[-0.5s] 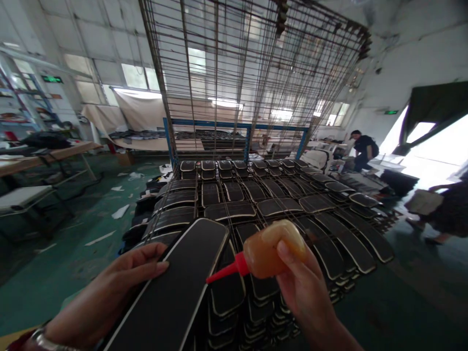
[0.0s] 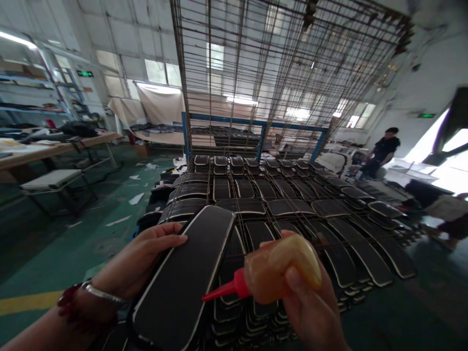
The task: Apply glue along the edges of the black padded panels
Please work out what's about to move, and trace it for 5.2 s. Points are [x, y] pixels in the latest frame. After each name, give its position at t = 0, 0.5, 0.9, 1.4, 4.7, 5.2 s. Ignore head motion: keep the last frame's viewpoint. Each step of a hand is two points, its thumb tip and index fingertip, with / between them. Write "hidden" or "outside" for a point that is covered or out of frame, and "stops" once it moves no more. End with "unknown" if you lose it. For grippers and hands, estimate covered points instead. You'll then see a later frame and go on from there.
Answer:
glue squeeze bottle with red nozzle: [278, 270] [279, 275] [291, 252] [281, 264] [304, 226] [302, 228]
black padded panel: [187, 263] [182, 257] [185, 247] [186, 242] hidden hidden
right hand: [289, 267]/[287, 236] [289, 272]/[288, 239] [300, 252]/[302, 231] [292, 260]/[293, 238] [311, 222]/[310, 205] [311, 220]/[310, 215]

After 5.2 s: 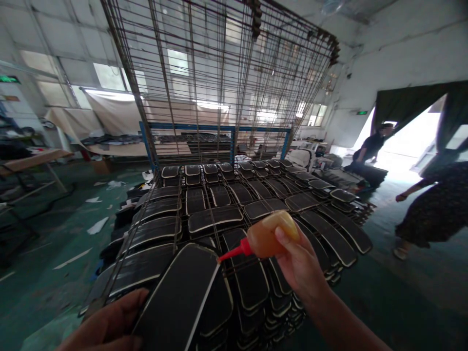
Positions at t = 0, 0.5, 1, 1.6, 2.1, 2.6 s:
glue squeeze bottle with red nozzle: [271, 235] [262, 253] [256, 281] [255, 314] [229, 296] [226, 240]
black padded panel: hidden [174, 310] [160, 329] [147, 322] [153, 298] [178, 307]
right hand: [276, 227]/[277, 219] [269, 244]/[268, 232] [263, 277]/[262, 244] [269, 327]/[264, 260] [238, 275]/[226, 270] [229, 237]/[238, 216]

